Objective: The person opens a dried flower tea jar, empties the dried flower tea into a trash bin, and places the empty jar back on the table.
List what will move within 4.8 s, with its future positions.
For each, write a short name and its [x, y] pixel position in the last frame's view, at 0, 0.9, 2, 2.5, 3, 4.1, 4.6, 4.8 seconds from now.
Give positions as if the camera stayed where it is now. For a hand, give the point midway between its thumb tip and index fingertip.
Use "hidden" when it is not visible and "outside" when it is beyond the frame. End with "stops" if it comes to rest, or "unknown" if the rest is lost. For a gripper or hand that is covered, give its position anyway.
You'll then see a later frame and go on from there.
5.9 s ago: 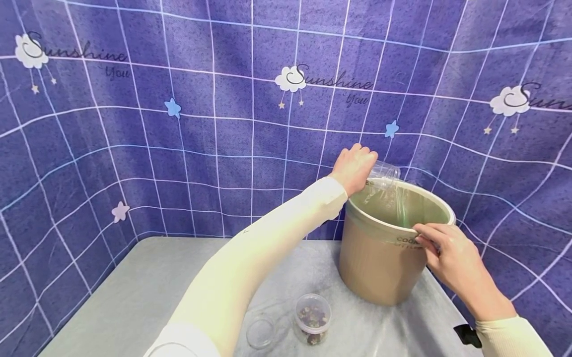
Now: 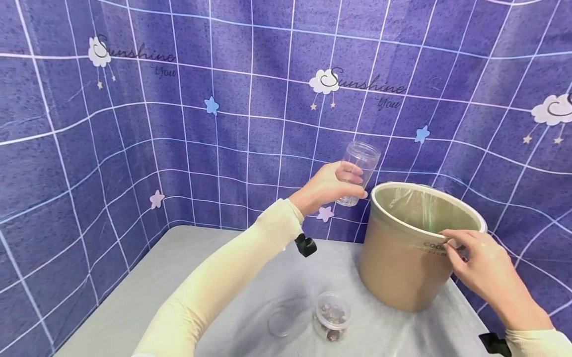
tall clear plastic jar: [357, 174] [292, 203] [257, 251] [249, 276] [247, 288] [244, 295] stops
left hand: [358, 183] [298, 211] [261, 260] [253, 283] [251, 297] [248, 306] stops
right hand: [441, 240] [406, 234] [346, 256] [344, 265] [338, 276] [343, 283] [346, 285] [347, 286]

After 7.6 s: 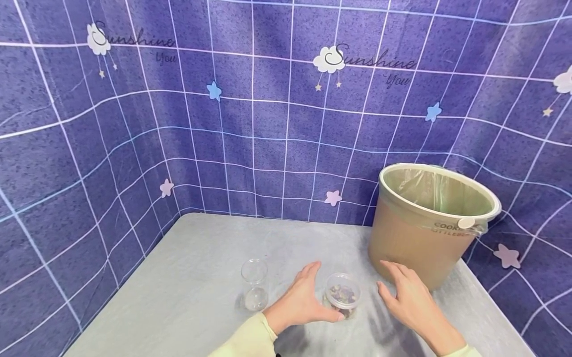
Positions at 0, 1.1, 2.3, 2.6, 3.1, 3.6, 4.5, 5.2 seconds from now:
lidded jar of dried flower tea: [341, 297] [341, 294] [343, 294] [343, 294] [342, 285] [338, 264] [338, 259] [337, 256]
left hand: [324, 287] [332, 296] [335, 300] [336, 300] [336, 292] [332, 269] [331, 260] [330, 257]
right hand: [374, 272] [375, 276] [375, 276] [376, 274] [377, 265] [370, 254] [352, 240] [340, 238]

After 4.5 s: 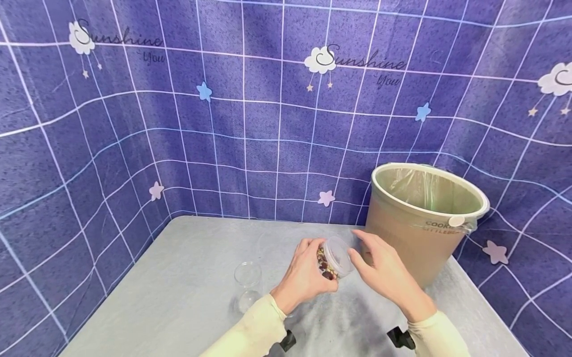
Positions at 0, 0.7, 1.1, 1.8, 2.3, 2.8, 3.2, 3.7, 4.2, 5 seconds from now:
right hand: [345, 240] [333, 239] [327, 242] [327, 246] [326, 247] [324, 248] stops

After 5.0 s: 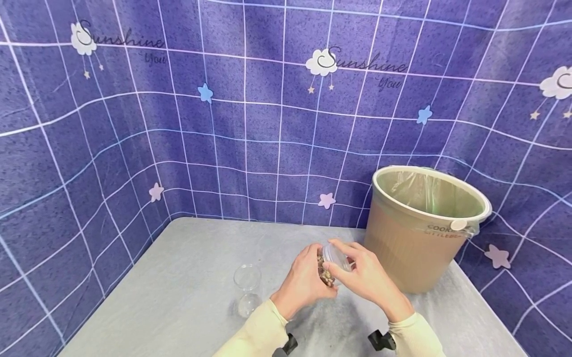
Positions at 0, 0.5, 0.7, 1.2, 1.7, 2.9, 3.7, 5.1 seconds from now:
right hand: [322, 253] [322, 253] [321, 253] [321, 254] [323, 256] [323, 258] [324, 260] [325, 266]

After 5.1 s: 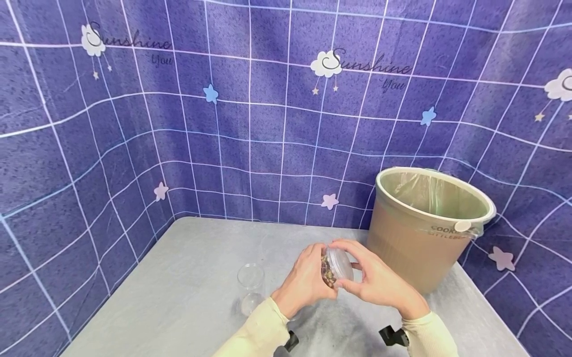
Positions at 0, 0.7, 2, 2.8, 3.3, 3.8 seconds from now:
right hand: [329, 266] [328, 267] [329, 255] stops

